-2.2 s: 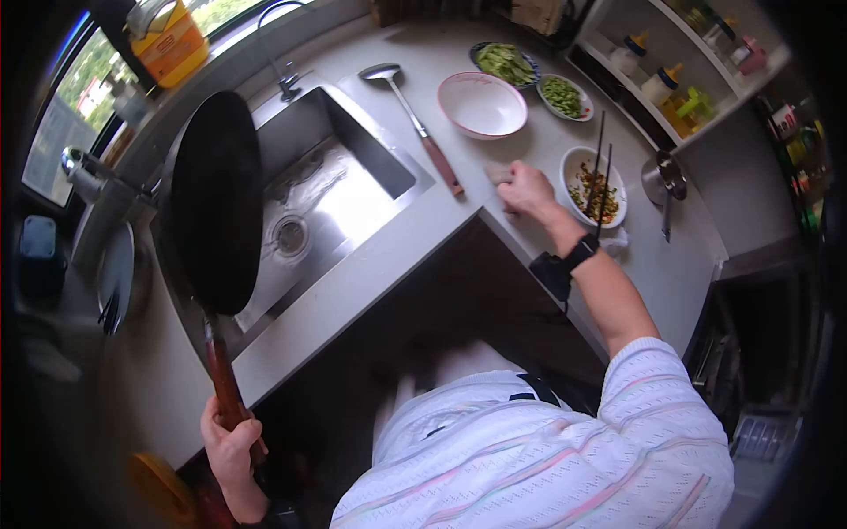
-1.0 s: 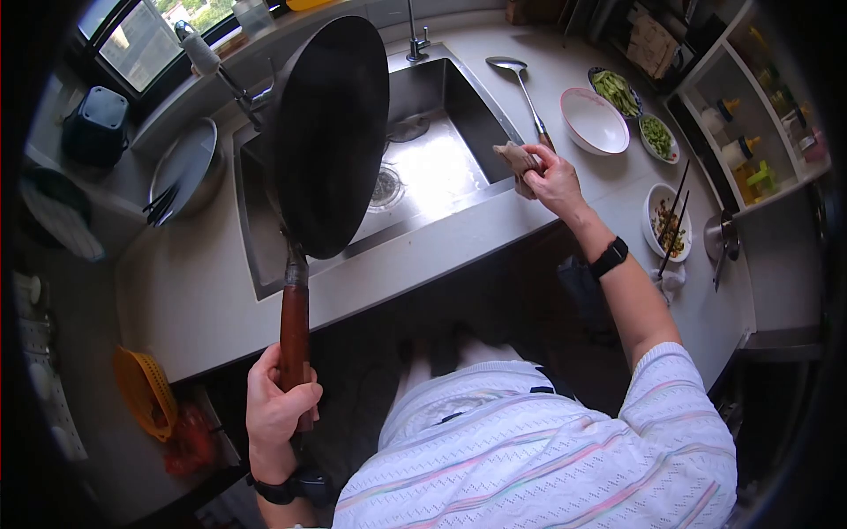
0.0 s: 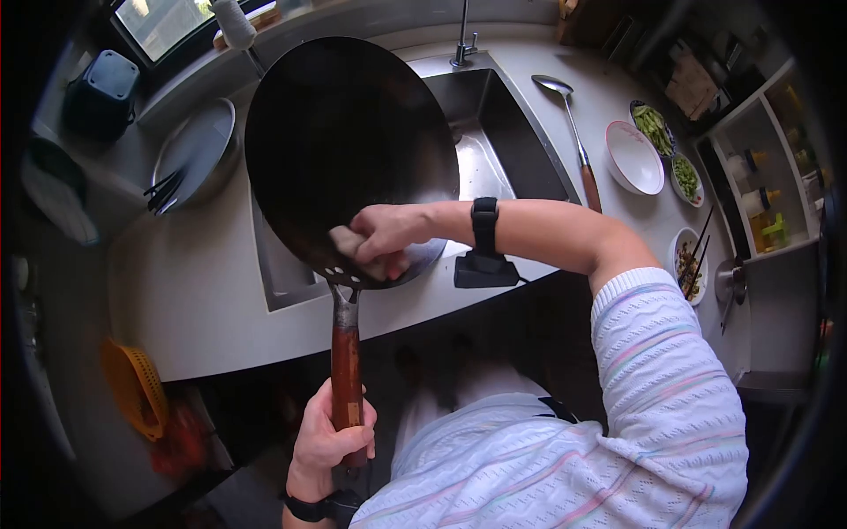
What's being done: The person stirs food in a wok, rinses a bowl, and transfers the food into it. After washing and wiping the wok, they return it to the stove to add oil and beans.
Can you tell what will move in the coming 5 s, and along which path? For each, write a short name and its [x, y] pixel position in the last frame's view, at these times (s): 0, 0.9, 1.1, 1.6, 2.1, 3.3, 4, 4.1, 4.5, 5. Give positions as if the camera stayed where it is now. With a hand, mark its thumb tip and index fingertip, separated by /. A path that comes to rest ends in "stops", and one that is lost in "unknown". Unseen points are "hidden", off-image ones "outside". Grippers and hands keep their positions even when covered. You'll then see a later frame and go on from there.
black wok with wooden handle: [351, 161] [338, 155] [343, 147] [344, 152] [341, 149] [350, 168] [344, 172] [348, 172] [386, 165] [407, 175]
brownish-gray dishcloth: [357, 249] [389, 179] [352, 79] [377, 170] [378, 205] [421, 243] [336, 269] [427, 282] [625, 242] [644, 254]
left hand: [370, 433]/[360, 392] [358, 429]/[345, 384] [359, 427]/[346, 383] [354, 424]/[346, 382] [352, 413]/[342, 373] [357, 421]/[350, 383] [366, 423]/[356, 386] [363, 420]/[354, 384] [366, 407]/[359, 371] [348, 404]/[359, 363]
right hand: [362, 258]/[366, 256] [393, 196]/[396, 180] [342, 86]/[354, 72] [383, 195]/[386, 176] [389, 214]/[371, 201] [437, 244]/[431, 241] [361, 277]/[334, 274] [444, 274]/[424, 275] [616, 232]/[624, 217] [598, 212]/[597, 209]

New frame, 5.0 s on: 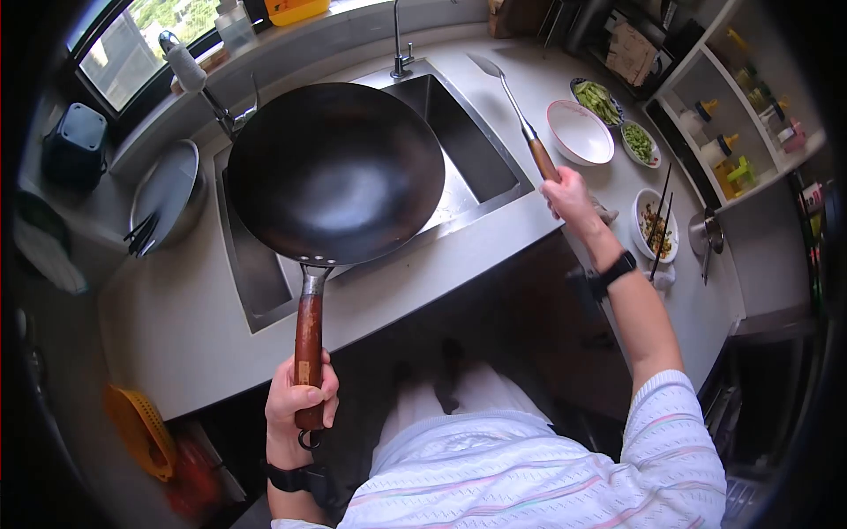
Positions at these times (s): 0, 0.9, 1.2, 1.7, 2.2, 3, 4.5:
black wok with wooden handle: [336, 173] [732, 329] [759, 409] [759, 426] [751, 432] [739, 432] [739, 432]
metal spatula with wooden handle: [521, 118] [718, 440] [729, 491] [748, 484] [750, 472] [744, 476] [739, 462]
left hand: [316, 393]/[324, 356] [594, 517]/[611, 476] [692, 496]/[692, 480] [743, 435]/[735, 438] [754, 405]/[743, 416] [734, 450]/[738, 451] [676, 432]/[678, 431]
right hand: [542, 185]/[542, 184] [674, 520]/[672, 506] outside [715, 520]/[718, 509] [725, 506]/[725, 498] [728, 511]/[727, 503] [728, 502]/[725, 499]

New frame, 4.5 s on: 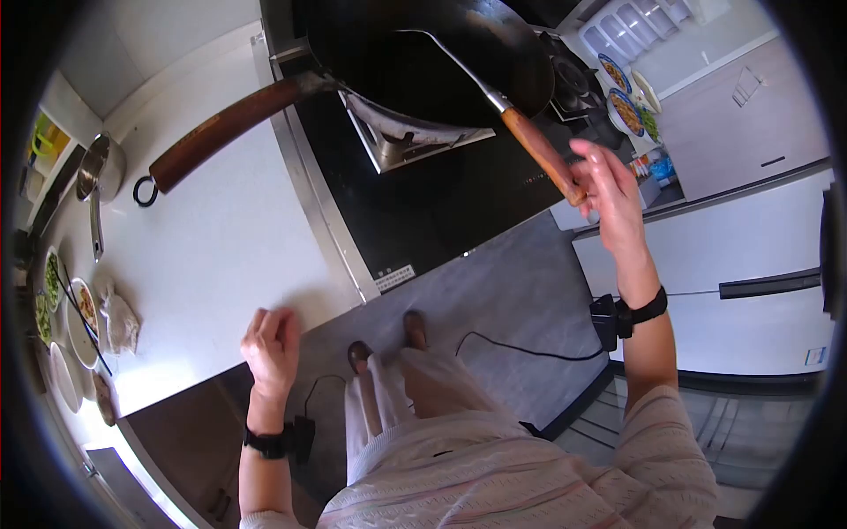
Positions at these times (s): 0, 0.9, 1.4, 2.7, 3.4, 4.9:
brownish-gray dishcloth: [103, 398] [103, 398] [103, 398] [103, 398] [105, 379] [213, 245]
left hand: [288, 318]/[287, 315] [271, 296]/[267, 293] [271, 298]/[269, 295] [274, 299]/[273, 300] [109, 393]/[100, 379] [213, 268]/[211, 248]
right hand: [588, 154]/[574, 148] [475, 249]/[459, 265] [456, 249]/[464, 254] [488, 293]/[487, 282] [467, 362]/[469, 353] [559, 165]/[556, 121]

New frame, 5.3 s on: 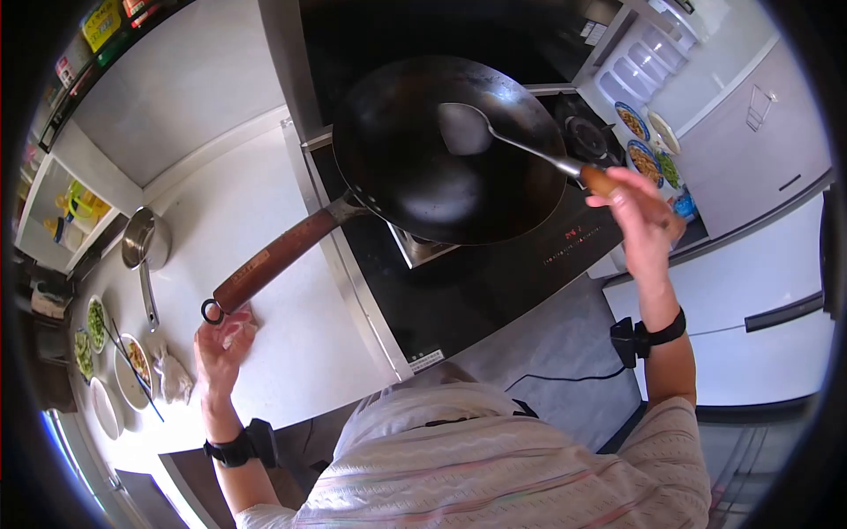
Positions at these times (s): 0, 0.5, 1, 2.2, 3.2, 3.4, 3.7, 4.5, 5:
brownish-gray dishcloth: [238, 325] [242, 327] [242, 350] [226, 342] stops
metal spatula with wooden handle: [553, 160] [563, 173] [561, 181] [470, 199] [521, 186] [524, 182] [580, 178] [595, 184] [579, 178]
clear oil jug with green lid: [85, 204] [85, 204] [85, 204] [85, 204] [76, 204] [68, 240] [75, 298] [268, 238] [286, 224]
left hand: [249, 330]/[238, 306] [247, 352]/[240, 328] [245, 373]/[245, 356] [61, 266]/[66, 257] [51, 212]/[57, 223] [38, 253]/[49, 274] unknown
right hand: [616, 192]/[611, 175] [630, 187]/[623, 184] [640, 208]/[631, 195] [488, 259]/[489, 239] [568, 222]/[575, 211] [577, 216]/[577, 205] [637, 209]/[635, 200] [650, 209]/[647, 198] unknown

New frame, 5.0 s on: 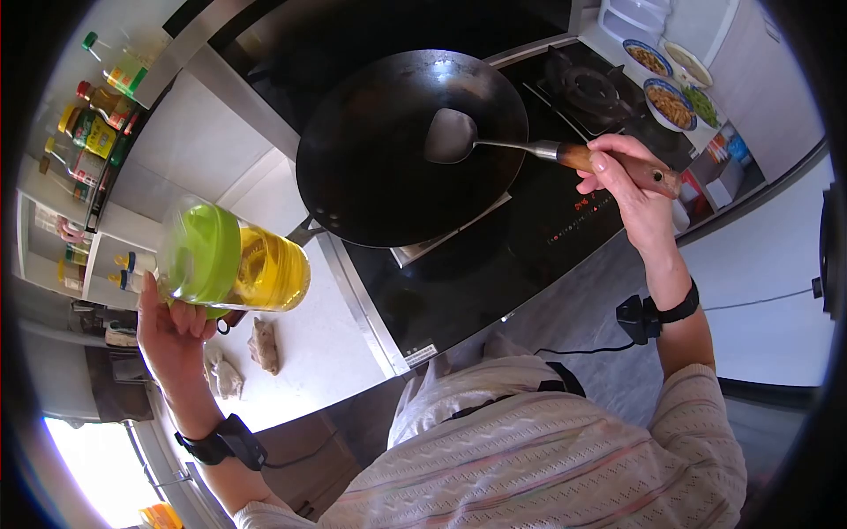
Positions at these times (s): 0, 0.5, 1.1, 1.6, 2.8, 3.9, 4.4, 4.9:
metal spatula with wooden handle: [524, 145] [502, 145] [526, 133] [511, 155] [522, 170] [558, 146] [568, 146] [546, 157]
clear oil jug with green lid: [234, 262] [302, 329] [296, 324] [295, 313] stops
left hand: [140, 276]/[167, 326] [234, 352]/[256, 368] [255, 348]/[272, 362] [248, 342]/[265, 340] [267, 349]/[264, 348] stops

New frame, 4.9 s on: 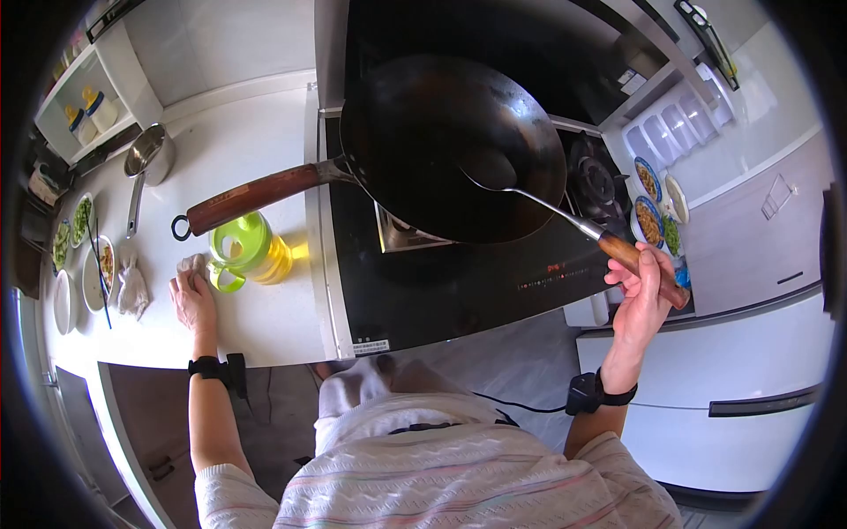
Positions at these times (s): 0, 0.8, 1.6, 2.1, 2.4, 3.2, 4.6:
metal spatula with wooden handle: [577, 222] [549, 201] [484, 210] stops
right hand: [648, 251]/[642, 243] [613, 226]/[607, 223] [491, 296]/[480, 288] [478, 358]/[484, 350] [443, 341]/[459, 332] [437, 336]/[442, 335] [438, 337]/[436, 334]

